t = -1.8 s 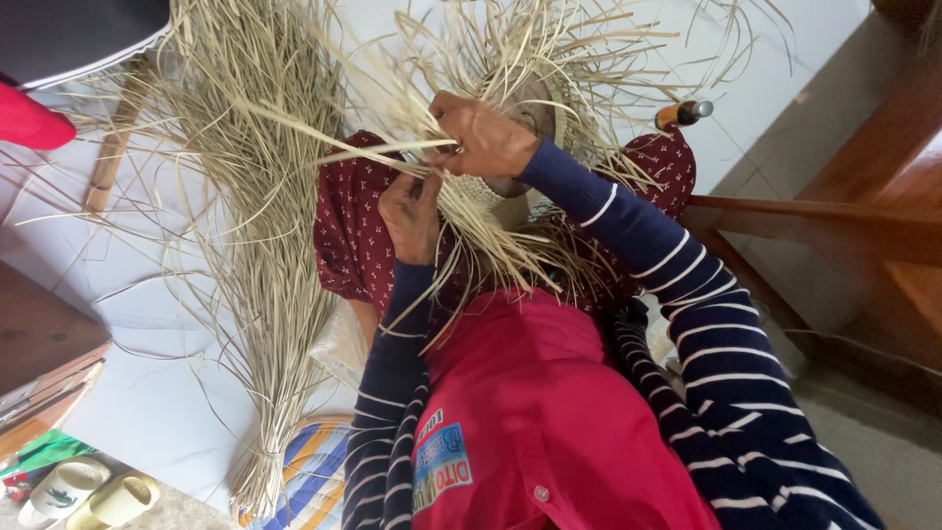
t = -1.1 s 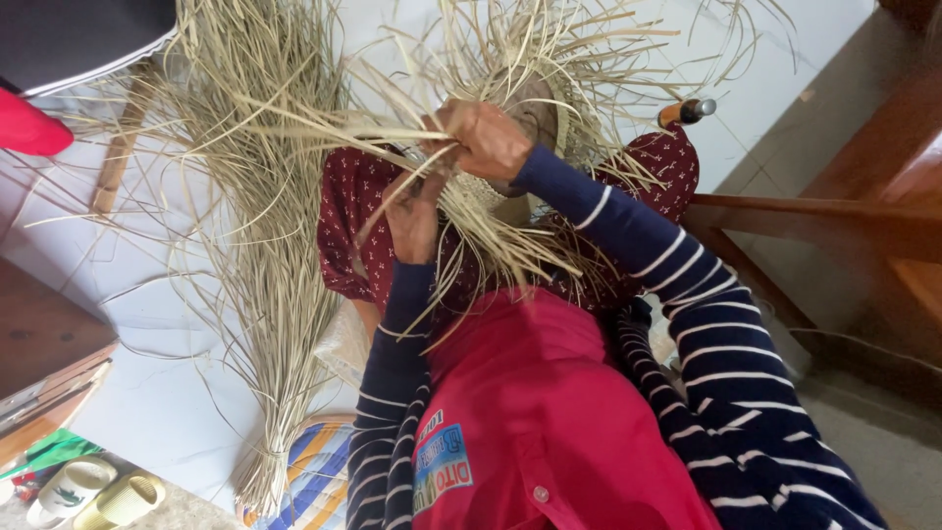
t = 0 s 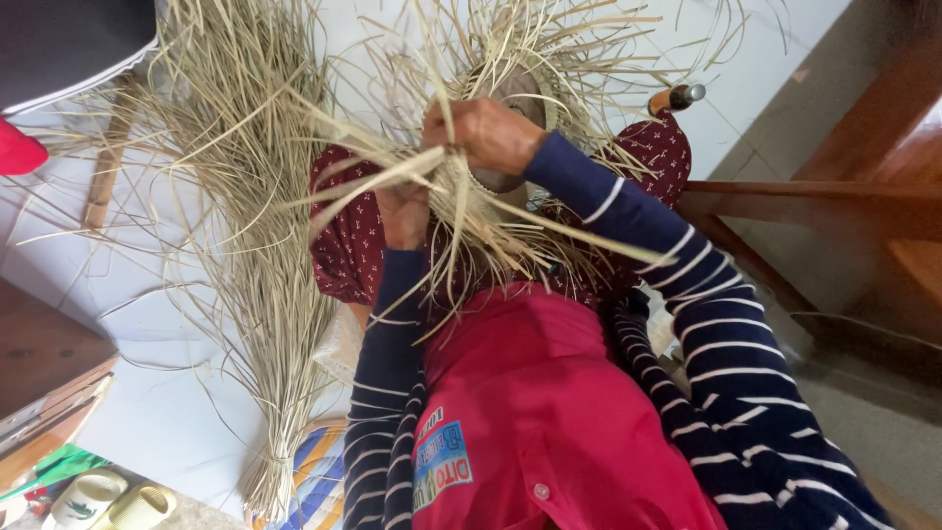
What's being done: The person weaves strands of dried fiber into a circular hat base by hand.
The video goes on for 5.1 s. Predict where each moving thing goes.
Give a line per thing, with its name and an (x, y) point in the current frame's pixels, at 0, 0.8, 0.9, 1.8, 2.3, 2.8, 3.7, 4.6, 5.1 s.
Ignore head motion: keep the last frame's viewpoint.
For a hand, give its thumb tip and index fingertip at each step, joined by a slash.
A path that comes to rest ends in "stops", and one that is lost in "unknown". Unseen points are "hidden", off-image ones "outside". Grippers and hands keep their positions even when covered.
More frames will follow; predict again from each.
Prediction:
left hand: (392, 178)/(393, 179) (432, 150)/(424, 170) (435, 151)/(425, 149) (442, 148)/(434, 134) (444, 137)/(429, 172) (443, 136)/(421, 175) (470, 142)/(423, 146) (517, 222)/(513, 198) (521, 212)/(527, 218)
right hand: (450, 143)/(425, 151) (420, 126)/(425, 127) (418, 133)/(432, 124) (479, 138)/(454, 105) (442, 131)/(447, 125) (432, 112)/(451, 106) (487, 202)/(497, 201) (530, 211)/(530, 219) (514, 216)/(526, 218)

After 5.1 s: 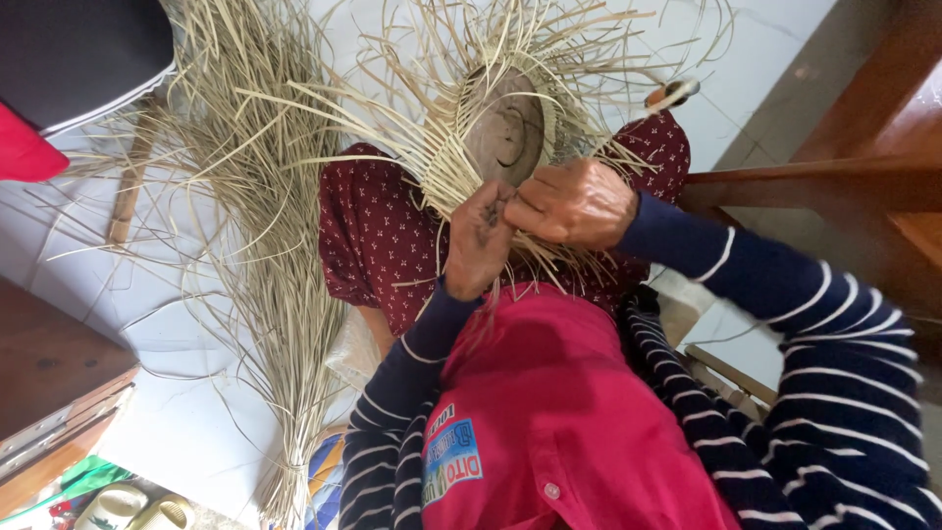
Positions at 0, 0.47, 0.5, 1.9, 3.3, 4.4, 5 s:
left hand: (518, 204)/(524, 210) (445, 191)/(444, 180) (435, 191)/(435, 184) (412, 175)/(410, 176) (404, 190)/(402, 181) (435, 176)/(430, 183) (430, 152)/(427, 147)
right hand: (511, 207)/(522, 209) (451, 169)/(425, 158) (444, 175)/(421, 161) (448, 172)/(458, 173) (393, 169)/(392, 161) (429, 157)/(422, 152) (427, 120)/(429, 124)

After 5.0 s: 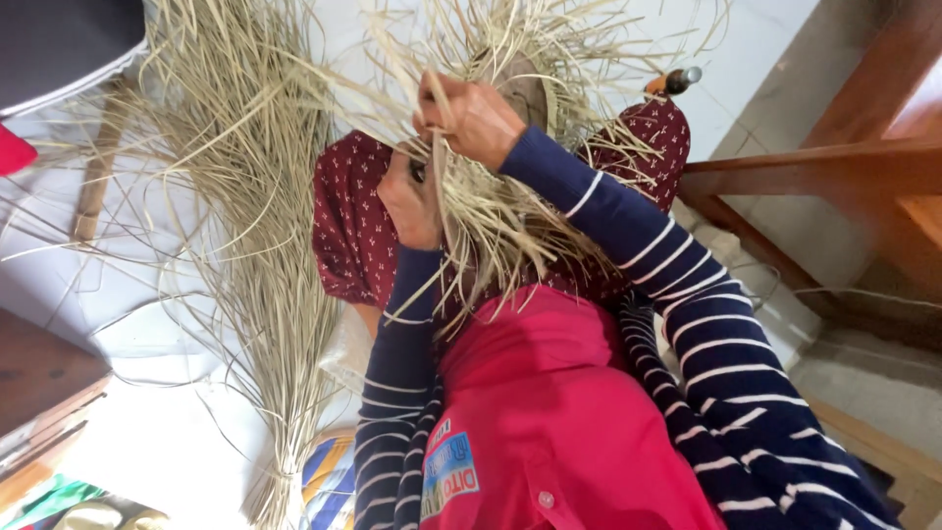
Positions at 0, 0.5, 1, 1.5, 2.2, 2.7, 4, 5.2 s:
woven fiber hat base on round wooden mold: (495, 135) (487, 137) (487, 137) (480, 131) (475, 125) (486, 128) (468, 136) (468, 136)
left hand: (434, 152)/(429, 148) (420, 152)/(420, 151) (419, 157)/(417, 154) (412, 153)/(394, 179) (417, 133)/(395, 140) (411, 139)/(378, 146) (508, 213)/(511, 159) (296, 219)/(295, 219)
right hand: (429, 119)/(431, 123) (416, 145)/(421, 149) (428, 147)/(432, 155) (436, 138)/(430, 124) (433, 165)/(437, 158) (551, 249)/(539, 251) (514, 233)/(491, 222) unknown

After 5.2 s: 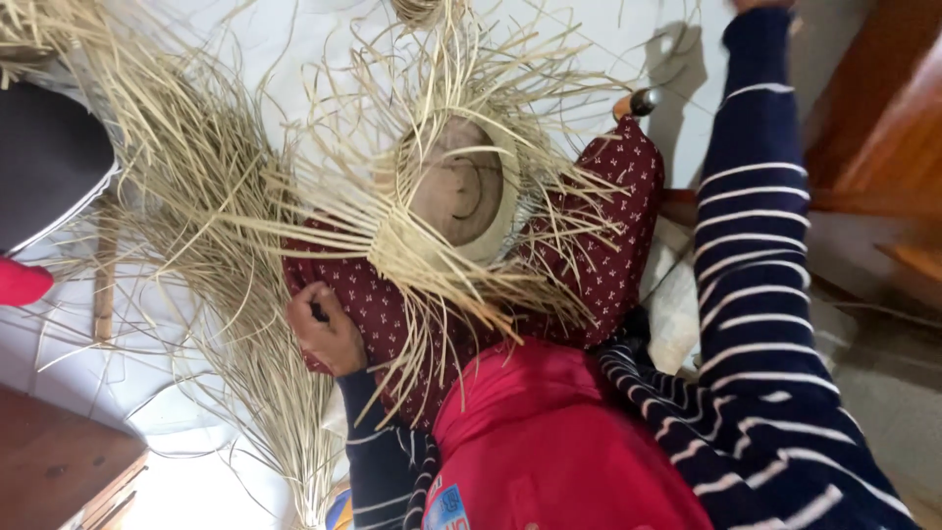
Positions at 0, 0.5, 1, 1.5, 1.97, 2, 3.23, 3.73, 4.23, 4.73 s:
single dried fiber strand: hidden hidden hidden (440, 307) hidden hidden (483, 325) (516, 329) (419, 317) (405, 304)
left hand: (321, 285)/(320, 283) (319, 281)/(320, 276) (254, 368)/(261, 336) (426, 319)/(425, 312) (268, 310)/(279, 304) (251, 315)/(264, 306) (420, 364)/(446, 337) (395, 345)/(402, 352) (409, 319)/(418, 328) (379, 309)/(388, 312)

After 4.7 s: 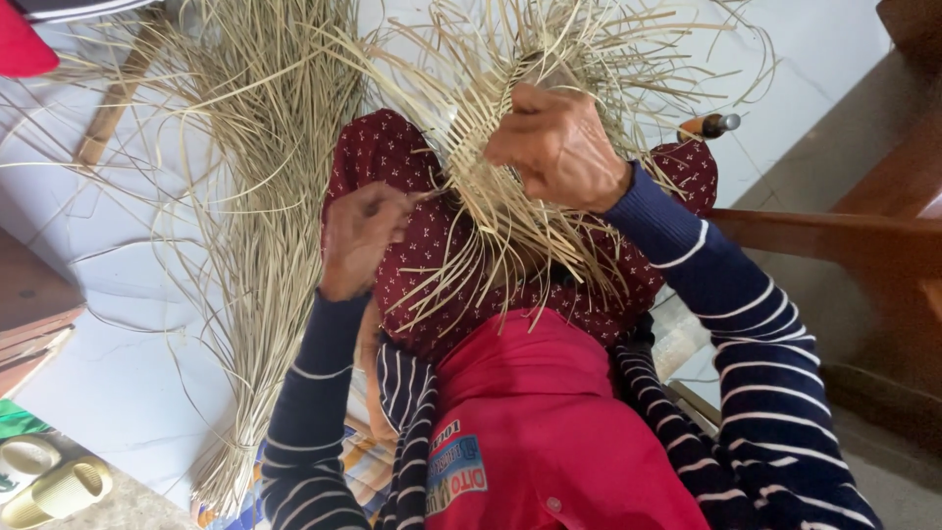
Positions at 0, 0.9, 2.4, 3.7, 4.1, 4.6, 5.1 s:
woven fiber hat base on round wooden mold: (527, 135) (520, 131) (539, 131) (534, 122) stops
left hand: (393, 203)/(402, 206) (452, 169)/(442, 141) (463, 152)/(467, 166) (448, 153)/(448, 146) (452, 150)/(448, 141) (452, 144)/(454, 144) (450, 136)/(444, 151)
right hand: (516, 139)/(506, 157) (478, 147)/(472, 143) (472, 133)/(475, 138) (454, 142)/(455, 141) (465, 148)/(454, 149) (490, 149)/(459, 156) (474, 96)/(482, 72)

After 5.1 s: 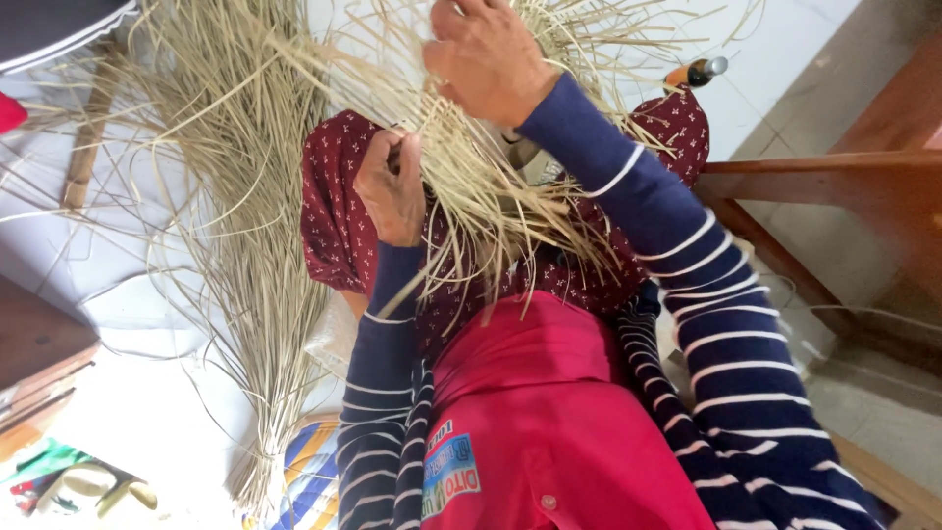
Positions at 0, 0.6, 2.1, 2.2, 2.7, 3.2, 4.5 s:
woven fiber hat base on round wooden mold: (497, 106) (502, 111) (507, 111) (511, 107) (514, 119) (514, 117) (514, 125)
left hand: (410, 137)/(407, 153) (414, 131)/(411, 155) (417, 140)/(409, 159) (418, 141)/(415, 148) (469, 112)/(426, 147) (465, 113)/(427, 127) (455, 120)/(433, 144)
right hand: (431, 89)/(435, 63) (440, 192)/(461, 182) (645, 260)/(617, 223) (484, 182)/(518, 96) (484, 186)/(475, 161) (524, 124)/(549, 146) (439, 162)/(424, 155)

